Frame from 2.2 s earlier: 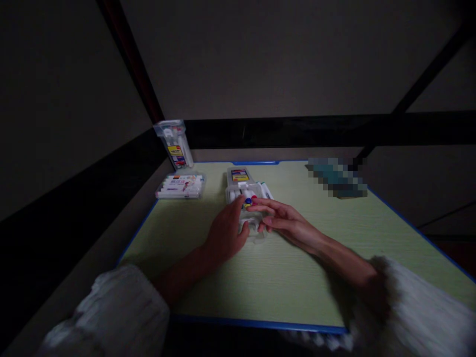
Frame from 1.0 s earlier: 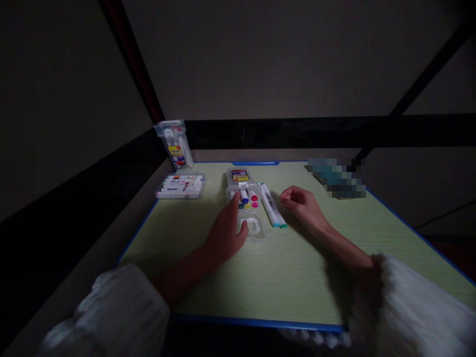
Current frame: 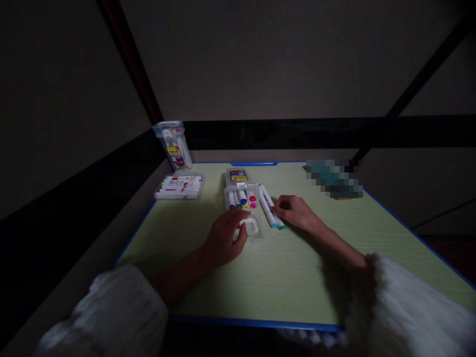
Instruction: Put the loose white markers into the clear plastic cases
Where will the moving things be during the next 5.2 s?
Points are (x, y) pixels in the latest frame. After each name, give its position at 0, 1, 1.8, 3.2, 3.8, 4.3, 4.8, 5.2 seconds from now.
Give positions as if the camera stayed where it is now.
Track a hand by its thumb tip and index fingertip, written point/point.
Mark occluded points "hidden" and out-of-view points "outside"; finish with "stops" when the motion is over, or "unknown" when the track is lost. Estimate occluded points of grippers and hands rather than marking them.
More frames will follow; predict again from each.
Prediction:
white marker with green ends: (271, 205) (276, 205) (278, 186) (264, 203) (264, 207) (266, 211) (261, 235) (253, 231)
left hand: (243, 224)/(251, 218) (243, 226)/(253, 221) (239, 222)/(236, 206) (239, 213)/(237, 209) (250, 225)/(246, 219) (251, 229)/(249, 222) (259, 258)/(267, 250) (254, 251)/(260, 253)
right hand: (273, 208)/(278, 213) (276, 208)/(281, 213) (287, 197)/(288, 198) (283, 198)/(280, 196) (284, 192)/(280, 195) (278, 195)/(282, 208) (265, 212)/(259, 216) (258, 216)/(258, 231)

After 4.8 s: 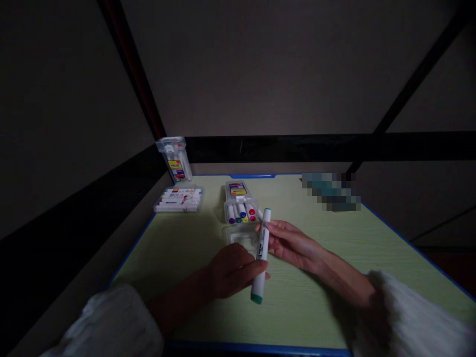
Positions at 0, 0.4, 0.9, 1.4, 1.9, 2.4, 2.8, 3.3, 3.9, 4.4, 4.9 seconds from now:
white marker with green ends: (263, 252) (254, 248) (244, 229) (243, 223) (241, 221) (242, 216) (241, 215) (240, 214) (241, 216) (240, 216) (239, 213)
left hand: (262, 276)/(269, 268) (256, 268)/(262, 271) (243, 244)/(252, 238) (238, 233)/(249, 225) (238, 230)/(247, 219) (236, 227)/(245, 212) (238, 228)/(246, 215) (237, 227)/(245, 213) stops
right hand: (265, 227)/(260, 231) (259, 231)/(260, 247) (258, 232)/(255, 243) (258, 237)/(256, 242) (261, 236)/(251, 232) (261, 235)/(249, 223) (261, 236)/(248, 222) (262, 236)/(247, 221) (262, 236)/(248, 222) (262, 235)/(249, 222) (267, 224)/(262, 218)

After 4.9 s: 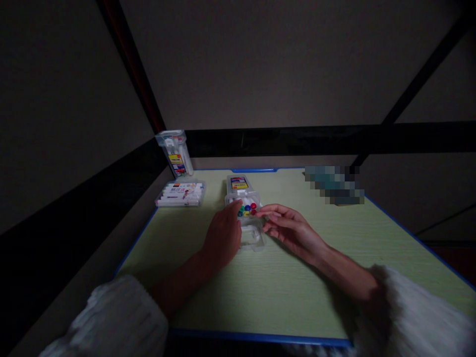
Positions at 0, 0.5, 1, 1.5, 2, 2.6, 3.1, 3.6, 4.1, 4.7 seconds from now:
white marker with light blue ends: (264, 208) (264, 208) (264, 208) (264, 208) (270, 221) (271, 212) (277, 185) (260, 206) (259, 217) (261, 212)
left hand: (237, 222)/(244, 203) (238, 224)/(245, 202) (237, 223)/(244, 202) (235, 223)/(246, 205) (237, 231)/(249, 224) (238, 232)/(251, 227) (243, 232)/(241, 215) (243, 221)/(230, 196) (251, 228)/(256, 218) (242, 219)/(245, 209)
right hand: (268, 217)/(263, 211) (281, 206)/(282, 203) (271, 212)/(272, 211) (268, 215)/(272, 218) (267, 220)/(273, 218) (270, 213)/(277, 208) (285, 203)/(285, 192) (279, 211)/(271, 202) (280, 211)/(274, 208) (280, 207)/(280, 199)

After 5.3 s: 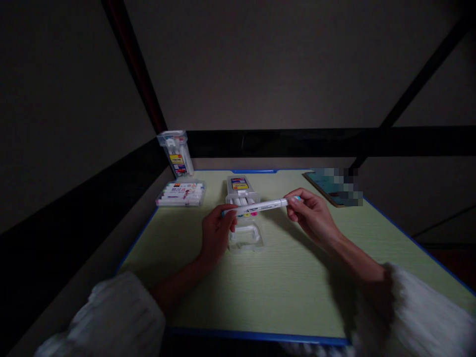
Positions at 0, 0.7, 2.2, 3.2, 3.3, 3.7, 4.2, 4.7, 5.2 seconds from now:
white marker with light blue ends: (260, 206) (260, 210) hidden (238, 221) (238, 219) (239, 217) (237, 214) (236, 212) (234, 209)
right hand: (288, 199)/(287, 202) (286, 202)/(284, 201) (263, 222)/(256, 208) (261, 226)/(256, 215) (261, 226)/(256, 215) (261, 228)/(256, 218) stops

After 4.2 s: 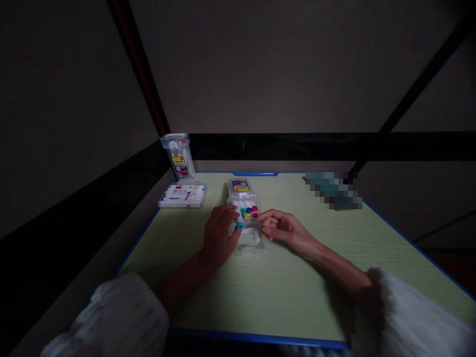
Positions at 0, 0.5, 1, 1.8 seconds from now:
white marker with light blue ends: (238, 216) (237, 214) (235, 211) (234, 205)
left hand: (238, 222)/(241, 218) (235, 220)/(239, 213) stops

